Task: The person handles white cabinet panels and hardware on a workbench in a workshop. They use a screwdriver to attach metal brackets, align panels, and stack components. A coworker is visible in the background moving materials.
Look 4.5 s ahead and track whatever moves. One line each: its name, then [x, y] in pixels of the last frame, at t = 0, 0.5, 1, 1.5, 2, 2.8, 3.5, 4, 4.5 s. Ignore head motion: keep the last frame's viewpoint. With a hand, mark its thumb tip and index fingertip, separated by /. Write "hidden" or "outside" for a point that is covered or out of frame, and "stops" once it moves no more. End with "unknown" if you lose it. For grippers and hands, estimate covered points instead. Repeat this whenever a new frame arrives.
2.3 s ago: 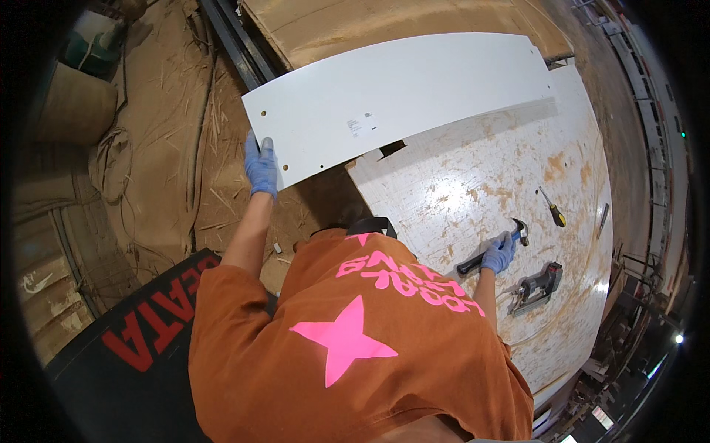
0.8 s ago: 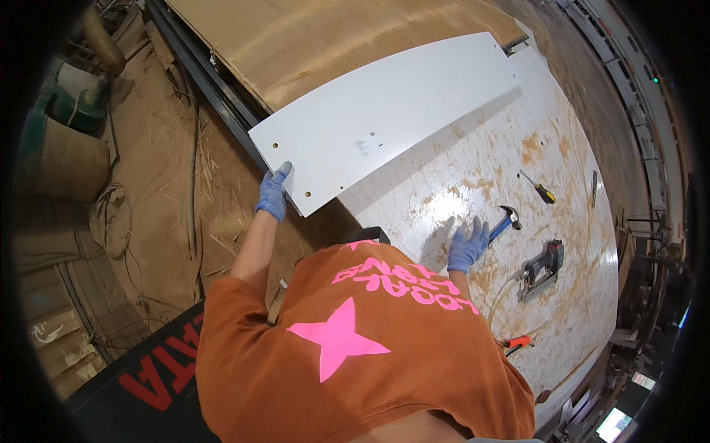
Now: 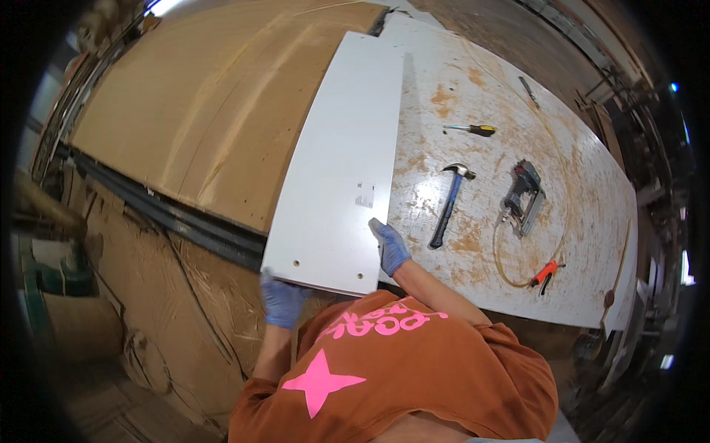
stack of white cabinet panels: [344, 155] [438, 198] [541, 248] [568, 286] [594, 298] [612, 287] [613, 284] [612, 288] [612, 316]
left hand: [263, 266]/[292, 255] [423, 258]/[426, 256] [535, 285]/[532, 278] [567, 297]/[562, 295] [599, 316]/[596, 311] [610, 302]/[612, 290] [596, 319]/[596, 308] [598, 335]/[595, 327] [612, 330]/[607, 331]
right hand: [375, 219]/[367, 217] [490, 259]/[481, 257] [568, 314]/[559, 311] [574, 340]/[571, 331] [601, 347]/[604, 338] [612, 326]/[613, 322] [604, 330]/[608, 324] [609, 332]/[605, 330] [612, 365]/[611, 363]

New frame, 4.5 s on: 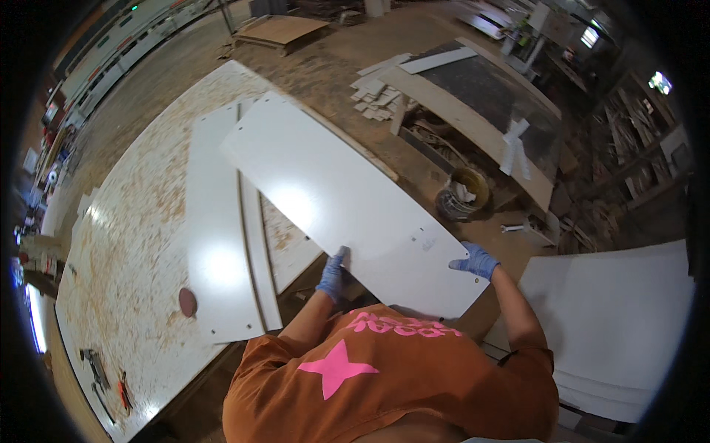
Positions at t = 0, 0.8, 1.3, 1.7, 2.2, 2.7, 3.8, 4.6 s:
stack of white cabinet panels: [349, 205] [405, 132] [396, 108] [360, 96] [335, 69] [321, 39] [287, 26] hidden
left hand: [341, 245]/[351, 246] [403, 144]/[411, 151] [398, 108]/[409, 125] [358, 100]/[368, 109] [329, 62]/[333, 70] [307, 30]/[310, 34] [287, 49]/[288, 55] [233, 65]/[235, 67]
right hand: [450, 266]/[454, 252] [495, 161]/[503, 153] [466, 100]/[468, 95] [409, 70]/[415, 72] [364, 43]/[372, 49] [339, 19]/[345, 24] [288, 39]/[288, 40] [232, 65]/[233, 66]

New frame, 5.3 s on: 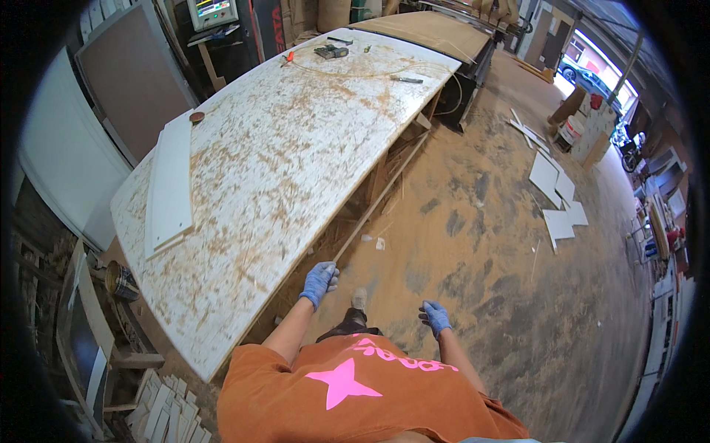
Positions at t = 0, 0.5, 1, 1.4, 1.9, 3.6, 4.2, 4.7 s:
grey pneumatic nail gun: [331, 52] [331, 52] [331, 52] [331, 52] [331, 52] [352, 76] [355, 99] [348, 102]
yellow air hose: [344, 75] [344, 75] [344, 75] [362, 92] [373, 95] [396, 84] [408, 102] [415, 90]
left hand: [332, 264]/[334, 264] [387, 147]/[382, 145] [386, 100]/[375, 93] [363, 89]/[355, 84] [408, 104]/[404, 107] [401, 75]/[403, 80] [370, 76]/[370, 80] [361, 79]/[361, 82]
right hand: [424, 304]/[423, 303] [477, 255]/[474, 259] [479, 150]/[477, 152] [457, 113]/[456, 114] [402, 69]/[400, 67] [386, 70]/[384, 77] [383, 75]/[384, 79] [396, 87]/[395, 92]

